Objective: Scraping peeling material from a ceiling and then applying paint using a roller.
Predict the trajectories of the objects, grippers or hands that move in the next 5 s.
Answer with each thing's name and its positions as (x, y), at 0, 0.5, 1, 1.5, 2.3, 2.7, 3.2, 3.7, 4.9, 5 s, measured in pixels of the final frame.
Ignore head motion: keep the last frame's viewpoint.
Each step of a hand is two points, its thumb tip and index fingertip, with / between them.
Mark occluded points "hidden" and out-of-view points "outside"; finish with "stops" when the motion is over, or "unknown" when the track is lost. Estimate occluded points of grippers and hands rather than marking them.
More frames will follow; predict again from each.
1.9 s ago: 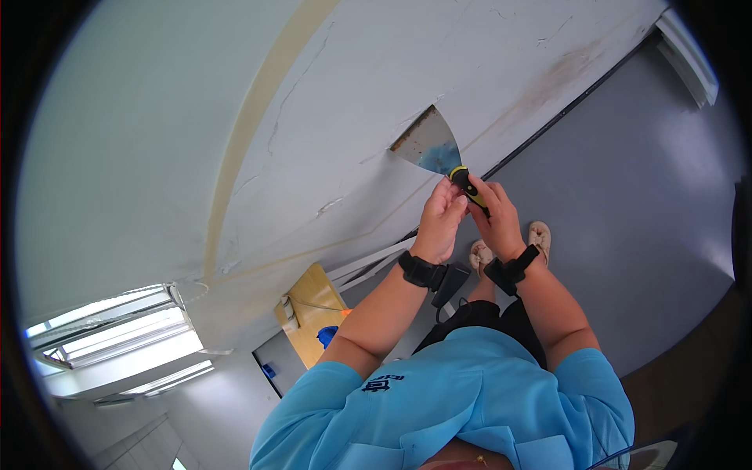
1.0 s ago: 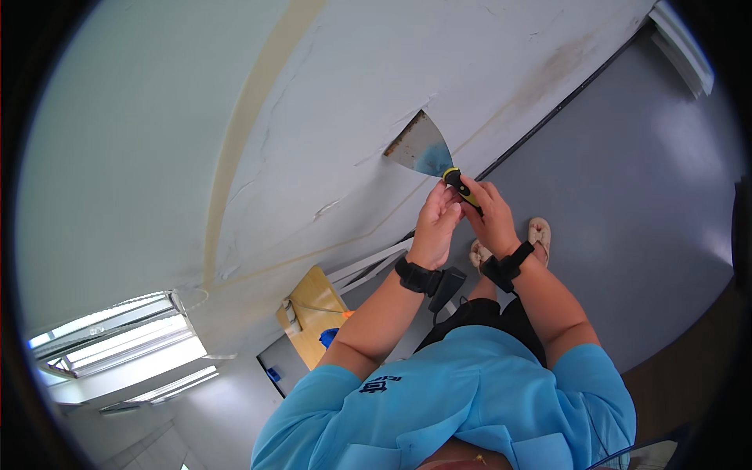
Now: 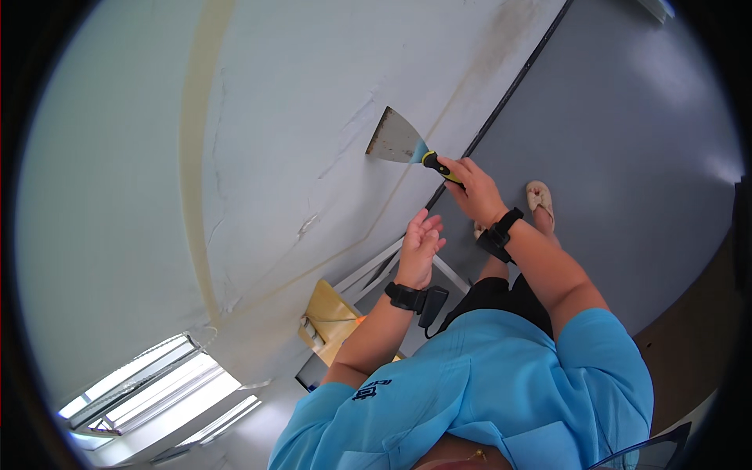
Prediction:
wide metal scraper with black and yellow handle: (412, 149) (474, 172) (477, 171) (504, 177) (476, 238) (421, 252) (421, 257) (402, 284) (507, 165) (503, 159)
left hand: (435, 231)/(425, 210) (494, 262)/(480, 241) (482, 283)/(471, 265) (457, 290)/(449, 270) (464, 321)/(455, 291) (440, 350)/(430, 316) (467, 337)/(453, 269) (481, 327)/(492, 290) (548, 202)/(543, 173) (542, 194)/(537, 168)
right hand: (453, 185)/(442, 158) (505, 196)/(501, 176) (502, 193)/(500, 176) (520, 211)/(526, 188) (527, 282)/(565, 257) (487, 300)/(500, 272) (503, 307)/(511, 275) (489, 332)/(485, 314) (710, 218)/(704, 197) (703, 219)/(697, 200)

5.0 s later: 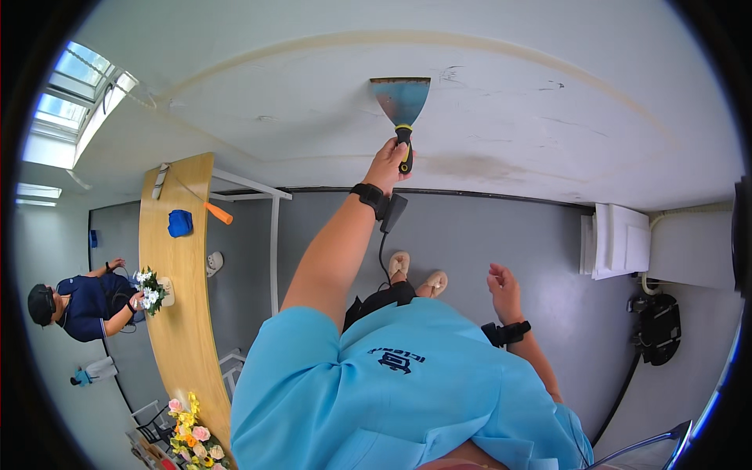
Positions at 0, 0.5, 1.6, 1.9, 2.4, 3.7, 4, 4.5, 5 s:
wide metal scraper with black and yellow handle: (403, 120) (391, 137) (398, 147) (397, 153) (396, 160) (410, 179) (426, 178) (470, 115) (483, 91)
left hand: (403, 143)/(410, 142) (391, 157)/(396, 155) (398, 162)/(401, 160) (397, 167)/(401, 166) (396, 174)/(400, 172) (409, 194)/(412, 195) (425, 202)/(426, 190) (464, 151)/(467, 141) (484, 123)/(487, 117)
right hand: (489, 277)/(490, 267) (456, 252)/(457, 242) (445, 242)/(444, 235) (441, 236)/(441, 230) (425, 209)/(424, 202) (431, 206)/(435, 192) (432, 211)/(457, 174) (451, 167)/(478, 134) (472, 141)/(497, 107)

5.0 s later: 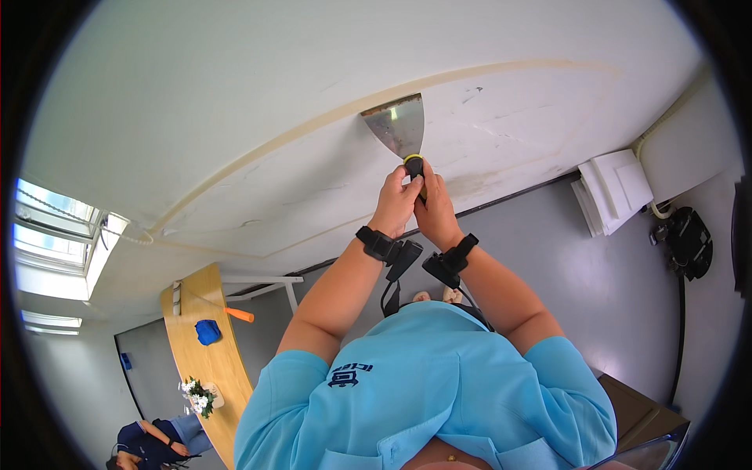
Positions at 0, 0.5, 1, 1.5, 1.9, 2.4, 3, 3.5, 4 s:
wide metal scraper with black and yellow handle: (409, 149) (412, 145) (429, 167) (416, 136) (416, 128) (420, 129) (420, 117) (421, 112) (433, 114)
left hand: (421, 178)/(423, 170) (425, 174)/(426, 166) (436, 200)/(430, 183) (433, 203)/(426, 169) (431, 192)/(426, 156) (437, 191)/(429, 154) (439, 178)/(431, 146) (434, 181)/(428, 153) (451, 183)/(442, 157)
right hand: (418, 197)/(426, 158) (423, 193)/(429, 155) (430, 203)/(441, 171) (429, 177)/(439, 147) (427, 167)/(438, 142) (433, 166)/(441, 140) (435, 154)/(443, 129) (439, 150)/(445, 124) (448, 151)/(456, 128)

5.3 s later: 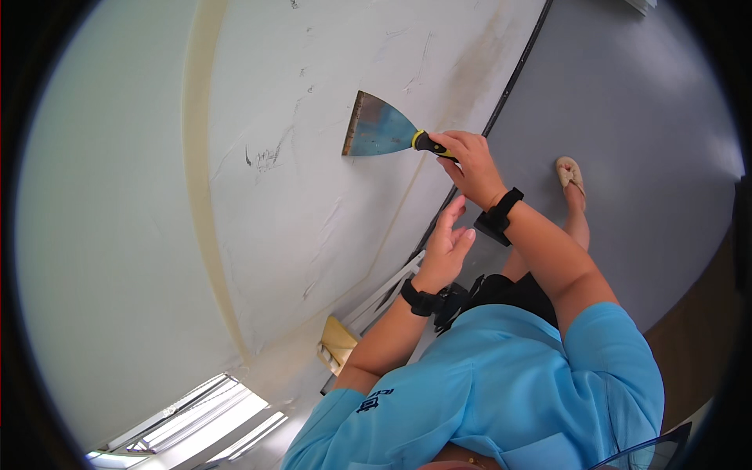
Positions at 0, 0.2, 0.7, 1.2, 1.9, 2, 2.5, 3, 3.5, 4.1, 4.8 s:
wide metal scraper with black and yellow handle: (401, 135) (412, 137) (447, 136) (505, 130) (397, 48) (394, 51) (385, 53) (390, 62) (419, 86) (452, 97) (466, 115)
left hand: (471, 232)/(462, 198) (466, 232)/(459, 200) (455, 242)/(448, 214) (468, 242)/(461, 216) (470, 214)/(465, 192) (468, 214)/(465, 194) (467, 214)/(465, 195) (460, 199)/(452, 177) (456, 128)/(449, 111) (485, 117)/(487, 108) (502, 132)/(496, 124)
right hand: (446, 160)/(434, 137) (452, 162)/(441, 140) (476, 159)/(470, 141) (522, 154)/(521, 136) (453, 85)/(442, 45) (448, 87)/(435, 48) (440, 88)/(423, 49) (443, 96)/(427, 58) (469, 117)/(452, 82) (497, 130)/(480, 98) (509, 150)/(492, 119)

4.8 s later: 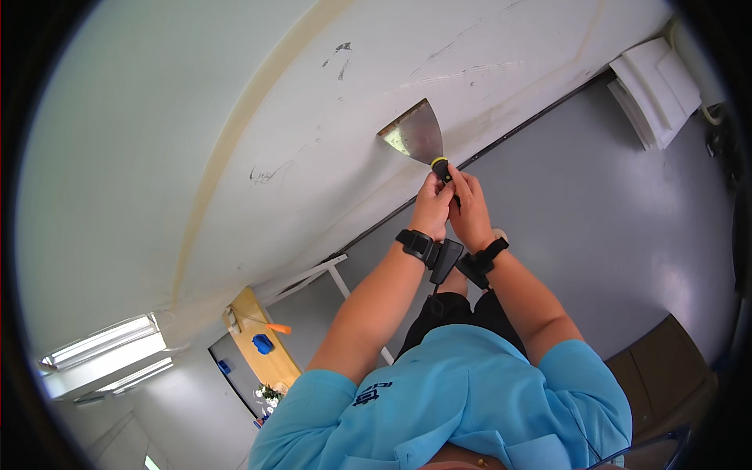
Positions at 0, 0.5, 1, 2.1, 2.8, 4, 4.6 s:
wide metal scraper with black and yellow handle: (430, 154) (432, 152) (437, 152) (461, 169) (489, 182) (366, 8) outside
left hand: (454, 181)/(452, 172) (456, 178)/(455, 167) (462, 178)/(459, 164) (476, 192)/(474, 180) (492, 211)/(496, 199) (371, 25)/(379, 19) (392, 11)/(400, 7)
right hand: (453, 198)/(450, 168) (458, 193)/(454, 163) (474, 199)/(473, 172) (516, 265)/(518, 247) (517, 250)/(521, 233) (374, 44)/(379, 20) (395, 27)/(402, 6)

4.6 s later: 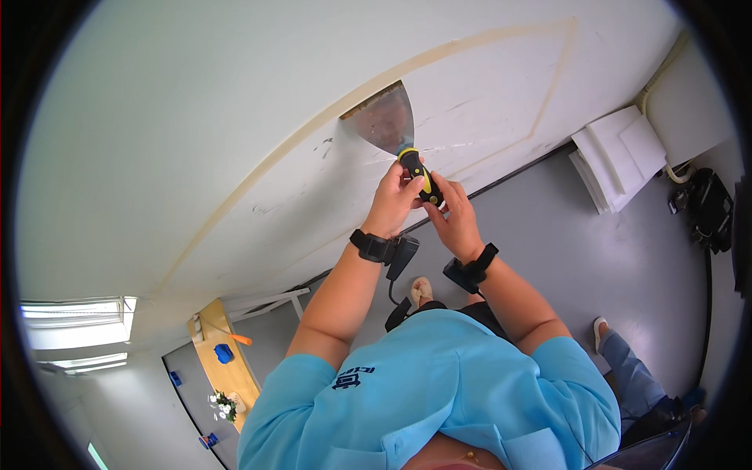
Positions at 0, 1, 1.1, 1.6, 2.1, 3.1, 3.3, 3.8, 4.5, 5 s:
wide metal scraper with black and yellow handle: (398, 142) (456, 114) (478, 111) (523, 220) (526, 130) (475, 160) (457, 158) (455, 153) (479, 142) (489, 165)
left hand: (421, 178)/(422, 161) (477, 144)/(473, 132) (500, 144)/(493, 131) (530, 243)/(526, 228) (543, 164)/(537, 151) (483, 175)/(481, 166) (467, 171)/(463, 161) (439, 198)/(434, 191) (470, 210)/(466, 203) (479, 223)/(477, 217)
right hand: (428, 205)/(434, 172) (487, 173)/(492, 143) (510, 176)/(516, 144) (529, 261)/(541, 242) (542, 194)/(552, 162) (483, 180)/(489, 167) (467, 174)/(473, 161) (462, 172)/(466, 160) (485, 160)/(492, 149) (494, 183)/(497, 173)

